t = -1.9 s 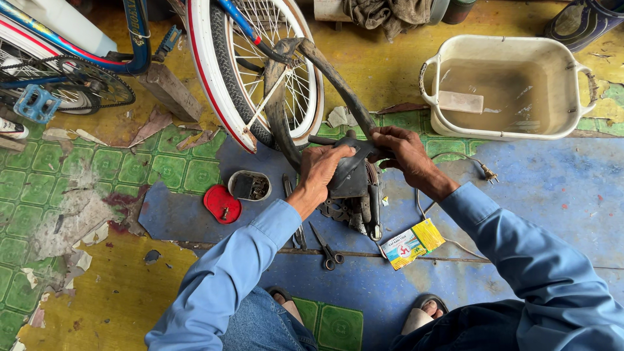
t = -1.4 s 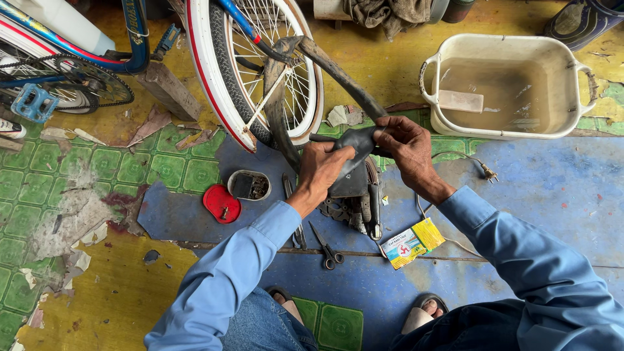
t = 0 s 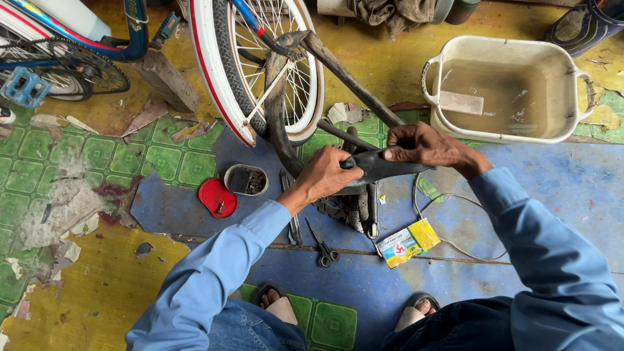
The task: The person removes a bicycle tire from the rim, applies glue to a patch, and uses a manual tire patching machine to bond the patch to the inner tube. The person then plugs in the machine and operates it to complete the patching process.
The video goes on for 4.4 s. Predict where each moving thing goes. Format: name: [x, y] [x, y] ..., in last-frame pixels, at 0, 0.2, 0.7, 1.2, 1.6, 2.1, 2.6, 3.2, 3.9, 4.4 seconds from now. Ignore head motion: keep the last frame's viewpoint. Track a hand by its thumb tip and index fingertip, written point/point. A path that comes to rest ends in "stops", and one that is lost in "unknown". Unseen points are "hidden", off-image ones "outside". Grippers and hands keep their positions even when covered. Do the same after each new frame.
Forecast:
black rubber inner tube: [365, 96] [365, 98] [370, 110] [377, 108] [374, 107] [370, 106] [366, 106] [367, 108] [374, 118] [374, 119]
left hand: [357, 171]/[341, 177] [359, 177]/[348, 180] [352, 195]/[344, 194] [344, 184]/[328, 163] [340, 177]/[323, 152] [344, 174]/[336, 153] [342, 173]/[339, 155] [331, 184]/[338, 171] [344, 189]/[345, 174] [345, 190]/[345, 173]
right hand: [385, 158]/[397, 159] [389, 173]/[402, 165] [371, 194]/[381, 188] [362, 179]/[372, 172] [361, 171]/[365, 162] [368, 175]/[363, 163] [362, 184]/[345, 169] [364, 188]/[346, 170] [407, 212]/[405, 208] [424, 235]/[421, 231]

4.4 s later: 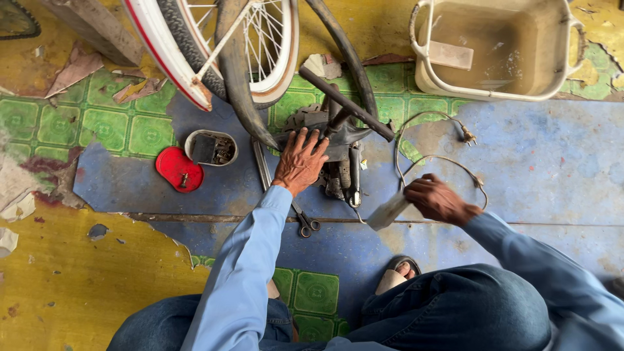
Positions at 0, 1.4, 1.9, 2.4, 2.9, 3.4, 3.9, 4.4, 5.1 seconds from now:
black rubber inner tube: [358, 74] [342, 54] [343, 55] [343, 58] [339, 50] [333, 45] [345, 60] [340, 46] [339, 38]
yellow and white printed wrapper: [389, 211] [367, 142] [368, 142] [394, 162] [367, 230] [367, 102] [405, 197] [330, 168] [346, 136]
metal T-handle screw of the patch press: [347, 104] [347, 104] [347, 104] [340, 98] [349, 101] [351, 92] [349, 103] [332, 97] [351, 78]
left hand: [326, 158]/[326, 138] [325, 164]/[326, 139] [324, 166]/[325, 139] [320, 170]/[324, 141] [322, 174]/[323, 140] [323, 176]/[324, 140] [322, 177]/[326, 140] [307, 177]/[323, 138] [318, 179]/[324, 140]
right hand: [408, 202]/[405, 198] [385, 142]/[385, 141] [383, 139]/[382, 136] [375, 110]/[360, 75] [334, 172]/[345, 167] [365, 73]/[349, 72] [376, 151]/[357, 139] [312, 123]/[303, 99] [331, 91]/[348, 83]

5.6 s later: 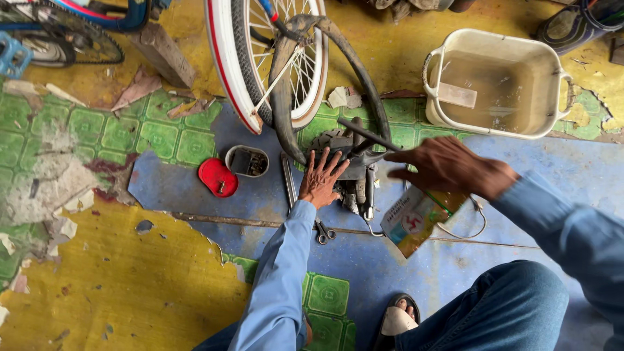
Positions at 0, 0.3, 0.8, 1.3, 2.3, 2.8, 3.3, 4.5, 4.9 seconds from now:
yellow and white printed wrapper: [419, 216] [395, 219] [359, 180] [345, 163] [343, 158] [343, 158] [341, 152] [356, 159] [347, 160]
old electric iron with cord: [362, 194] [362, 194] [362, 194] [362, 194] [362, 194] [362, 194] [362, 194] [419, 181] [412, 168]
left hand: [339, 198]/[348, 160] [340, 197]/[348, 160] [344, 191]/[347, 160] [339, 192]/[341, 164] [338, 190]/[343, 167] [327, 181]/[327, 164] [353, 183]/[349, 157] [356, 189]/[358, 163] [355, 188]/[358, 164]
right hand: [396, 178]/[387, 170] [393, 185]/[395, 196] [377, 169]/[378, 171] [367, 149]/[368, 140] [354, 170]/[349, 156] [354, 173]/[348, 157] [355, 178]/[349, 161] [423, 198]/[433, 201] [428, 179]/[436, 172]

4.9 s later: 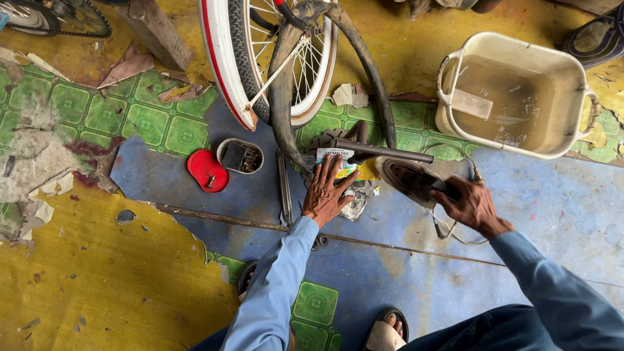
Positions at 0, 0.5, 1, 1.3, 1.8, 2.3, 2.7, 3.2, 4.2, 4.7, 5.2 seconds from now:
yellow and white printed wrapper: [347, 166] [335, 162] [335, 162] [335, 154] [334, 162] [334, 169] [334, 175] [334, 175] [334, 175] [334, 175] hidden
old electric iron with cord: [417, 183] [383, 169] [378, 169] [367, 169] [363, 168] [372, 167] stops
left hand: [354, 197]/[358, 171] [352, 195]/[359, 172] [332, 176]/[336, 167] [329, 173]/[332, 157] [339, 175]/[337, 154] [341, 177]/[338, 154] [332, 182]/[337, 154] [331, 184]/[338, 154] [328, 183]/[338, 153] [330, 183]/[340, 153] [345, 173]/[344, 154]
right hand: [433, 196]/[443, 188] [406, 178]/[416, 171] [403, 178]/[406, 166] [389, 177]/[392, 163] [386, 176]/[386, 162] [387, 173]/[391, 165] [387, 173]/[391, 166] [387, 174]/[391, 167] [388, 174]/[391, 166] stops

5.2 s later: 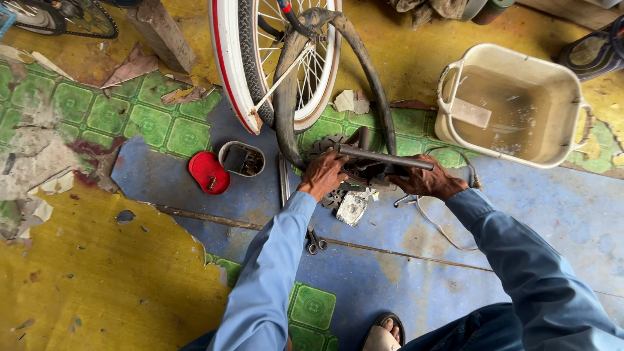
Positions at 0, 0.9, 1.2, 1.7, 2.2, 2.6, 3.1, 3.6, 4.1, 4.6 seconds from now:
old electric iron with cord: [374, 174] [374, 190] stops
metal T-handle screw of the patch press: [385, 158] [380, 158] [355, 158] [369, 160] [379, 156] [379, 163] [381, 159] [374, 150] [381, 161] [370, 160]
right hand: [392, 181]/[397, 172] [415, 141]/[414, 145] [358, 177]/[336, 167] [368, 180]/[347, 168] [382, 166]/[397, 174] [386, 166]/[385, 144] [393, 162]/[389, 153] [371, 162]/[388, 161] [391, 164]/[366, 162] [388, 164]/[379, 157]

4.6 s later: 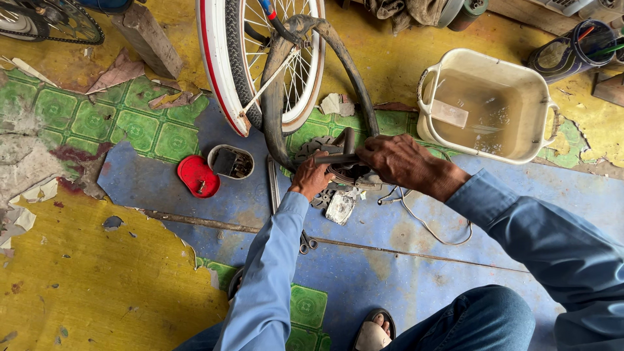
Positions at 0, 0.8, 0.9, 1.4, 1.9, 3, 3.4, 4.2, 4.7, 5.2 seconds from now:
metal T-handle screw of the patch press: [355, 157] [364, 147] [366, 152] [349, 150] [362, 145] [355, 144] [364, 155] [354, 142] [352, 140] [357, 144]
small silver foil piece: [340, 207] [340, 207] [340, 207] [340, 207] [340, 207] [340, 207] [340, 207] [337, 207] [326, 219] hidden
left hand: [335, 176]/[334, 155] [336, 176]/[334, 156] [336, 175]/[334, 156] [336, 176]/[334, 157] [336, 175]/[335, 155] [335, 176]/[333, 156] [334, 176]/[333, 157] [340, 211]/[319, 204] [323, 227]/[322, 234] [312, 174]/[310, 176]
right hand: [372, 161]/[364, 155] [379, 165]/[354, 161] [373, 167]/[353, 155] [349, 159]/[364, 154] [370, 162]/[359, 158] [360, 153]/[370, 140] [373, 153]/[380, 142] [351, 157]/[366, 162] [350, 156]/[369, 164] [352, 156]/[370, 165]

